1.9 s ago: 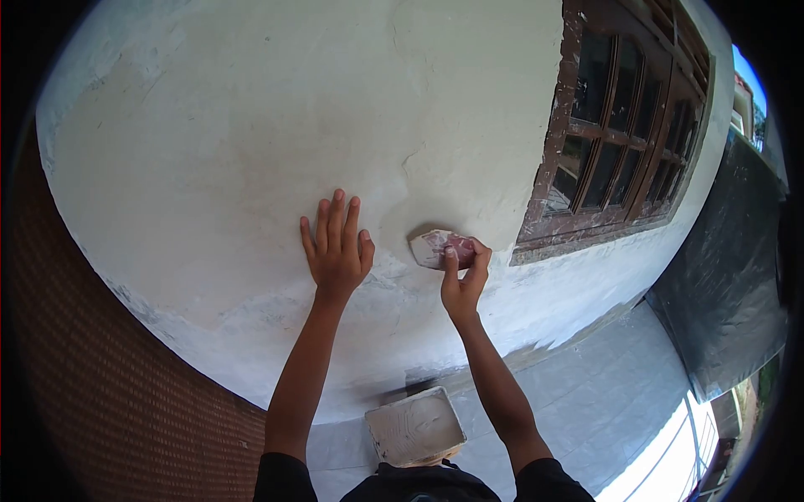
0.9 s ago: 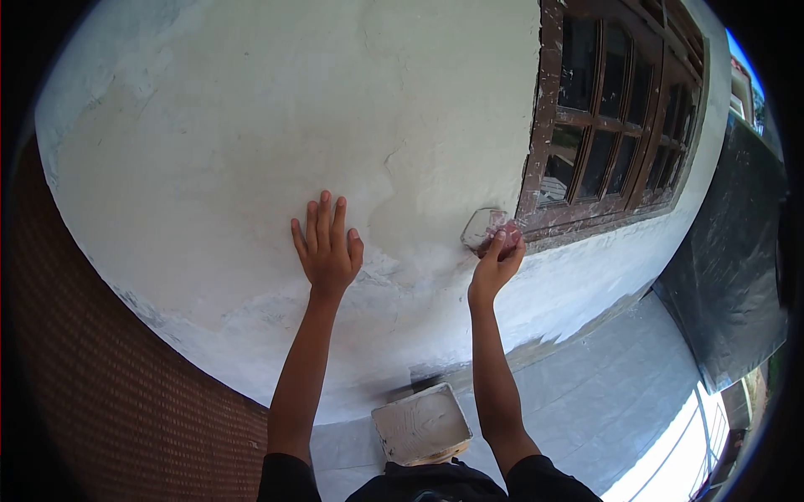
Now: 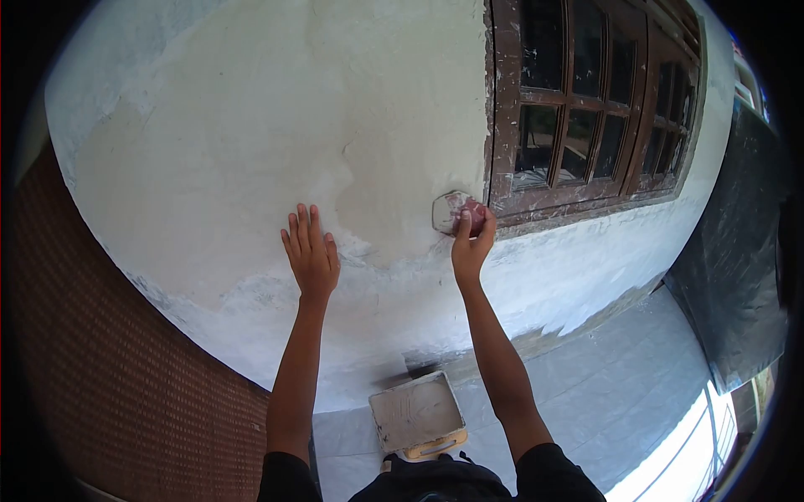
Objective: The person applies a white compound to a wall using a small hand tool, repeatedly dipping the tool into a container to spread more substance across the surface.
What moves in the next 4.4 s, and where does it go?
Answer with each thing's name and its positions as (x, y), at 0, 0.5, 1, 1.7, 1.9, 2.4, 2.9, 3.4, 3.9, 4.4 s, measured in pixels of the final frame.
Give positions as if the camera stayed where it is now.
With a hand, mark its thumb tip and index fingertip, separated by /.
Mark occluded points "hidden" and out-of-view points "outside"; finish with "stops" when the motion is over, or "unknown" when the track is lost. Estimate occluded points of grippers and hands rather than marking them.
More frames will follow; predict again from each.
dark red putty scraper: (459, 213) (461, 199) (481, 259) (417, 370) (409, 388) (411, 415) (400, 408) (395, 403) stops
left hand: (327, 237)/(313, 209) (337, 267)/(323, 237) (343, 305)/(331, 278) (322, 409)/(314, 396) (333, 428)/(325, 418) (369, 459)/(363, 452) (371, 453)/(367, 447) (368, 438)/(365, 433) unknown
right hand: (467, 219)/(476, 211) (470, 203)/(482, 195) (493, 259)/(495, 252) (426, 367)/(427, 360) (418, 385)/(418, 379) (415, 413)/(416, 409) (403, 407)/(407, 403) (398, 401)/(403, 398) (395, 401)/(398, 397) (393, 401)/(396, 397)

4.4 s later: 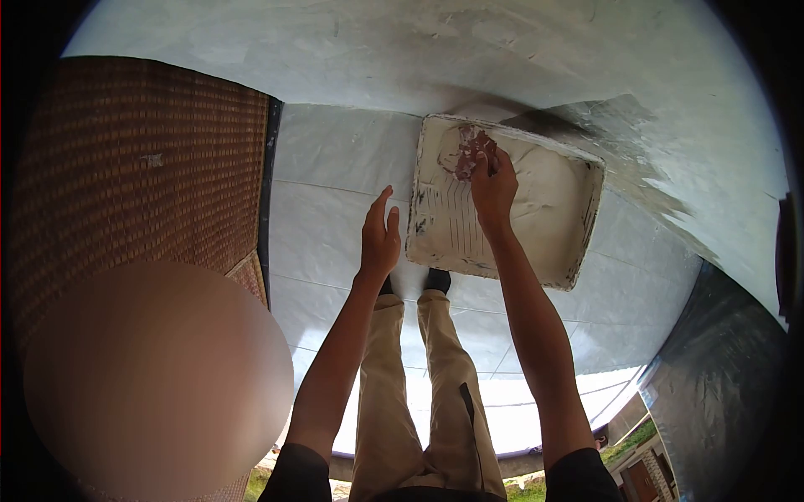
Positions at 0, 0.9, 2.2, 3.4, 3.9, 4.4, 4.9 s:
dark red putty scraper: (469, 152) (460, 151) (442, 143) (445, 148) (631, 143) hidden hidden
right hand: (480, 155)/(487, 148) (469, 155)/(477, 147) (449, 143)/(455, 132) (461, 150)/(457, 142) (670, 201)/(646, 133) unknown

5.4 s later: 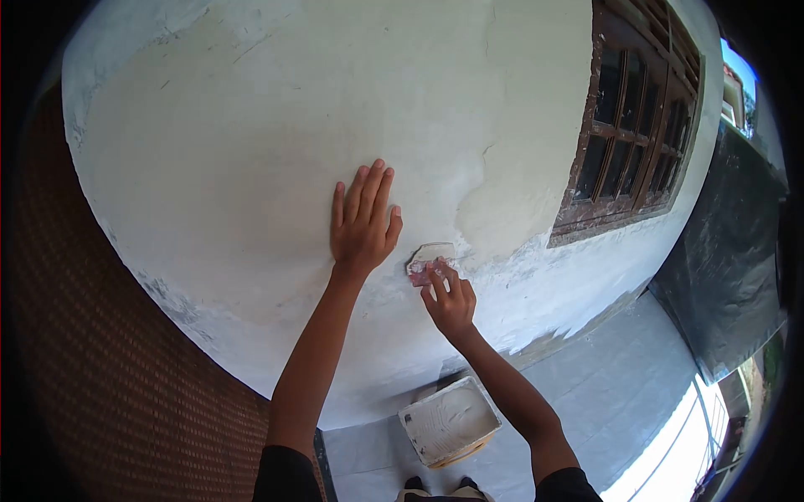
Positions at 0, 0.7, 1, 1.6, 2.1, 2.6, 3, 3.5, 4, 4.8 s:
dark red putty scraper: (431, 265) (433, 271) (438, 295) (448, 252) (451, 251) (478, 233) (471, 230) (494, 231) (449, 258) (498, 288)
right hand: (433, 284)/(431, 265) (439, 290)/(435, 272) (444, 314)/(438, 301) (454, 258)/(463, 245) (460, 254)/(469, 242) (482, 238)/(493, 227) (476, 235)/(486, 223) (493, 235)/(505, 225) (454, 263)/(464, 247) (508, 290)/(510, 282)

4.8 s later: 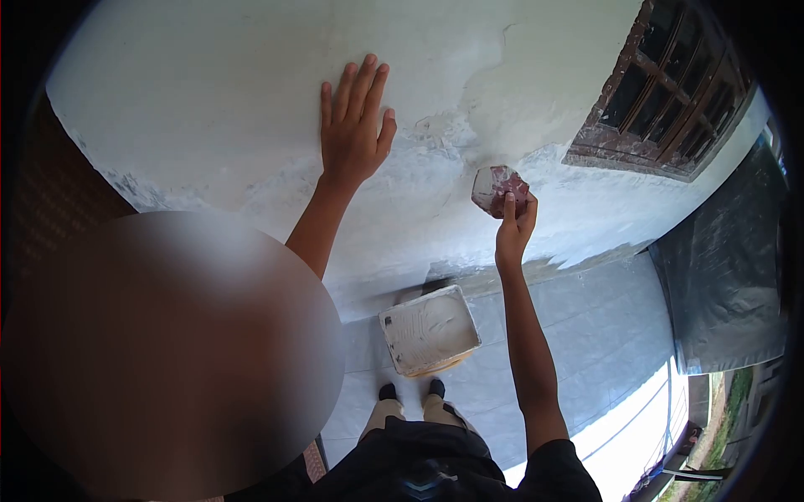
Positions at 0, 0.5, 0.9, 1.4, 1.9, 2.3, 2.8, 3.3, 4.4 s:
dark red putty scraper: (500, 191) (453, 286) (453, 322) (442, 336) (450, 346) (450, 343) (458, 340) (469, 330) (478, 127)
left hand: (387, 110)/(388, 68) (361, 262)/(353, 237) (389, 342)/(381, 329) (395, 364)/(384, 355) (398, 369)/(386, 361) (396, 371)/(384, 363) (394, 374)/(382, 365) (388, 358)/(376, 346) (394, 53)/(394, 6)
right hand: (511, 196)/(515, 187) (462, 283)/(460, 276) (460, 321)/(457, 313) (450, 336)/(445, 333) (456, 341)/(450, 340) (456, 338)/(450, 337) (454, 333)/(449, 334) (467, 320)/(462, 322) (480, 158)/(483, 133)

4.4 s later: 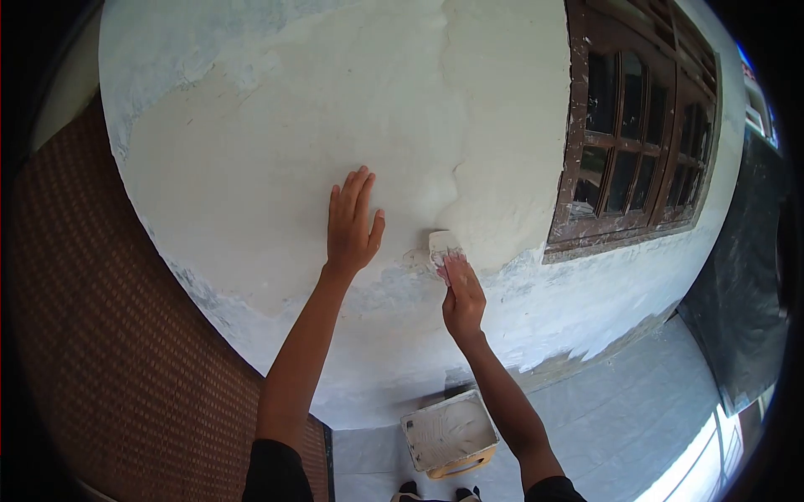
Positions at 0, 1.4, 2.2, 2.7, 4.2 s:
dark red putty scraper: (446, 255) (441, 267) (496, 221) (472, 233) (466, 231)
right hand: (451, 278)/(448, 260) (448, 272)/(454, 261) (496, 223)/(506, 214) (480, 235)/(486, 223) (475, 234)/(484, 221)

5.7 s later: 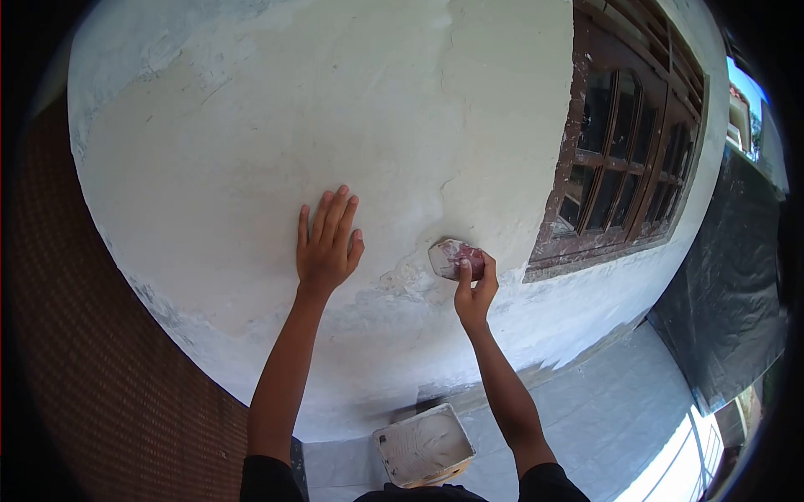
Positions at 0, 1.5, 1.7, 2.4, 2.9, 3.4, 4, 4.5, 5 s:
dark red putty scraper: (456, 260) (488, 245) (457, 264) (448, 238) (467, 239) (480, 240) (489, 238) (448, 255) (469, 254)
right hand: (471, 262)/(479, 252) (497, 246)/(507, 238) (476, 261)/(485, 249) (459, 238)/(470, 224) (469, 240)/(481, 227) (482, 243)/(493, 233) (490, 241)/(499, 233) (467, 255)/(476, 243) (480, 258)/(489, 250)

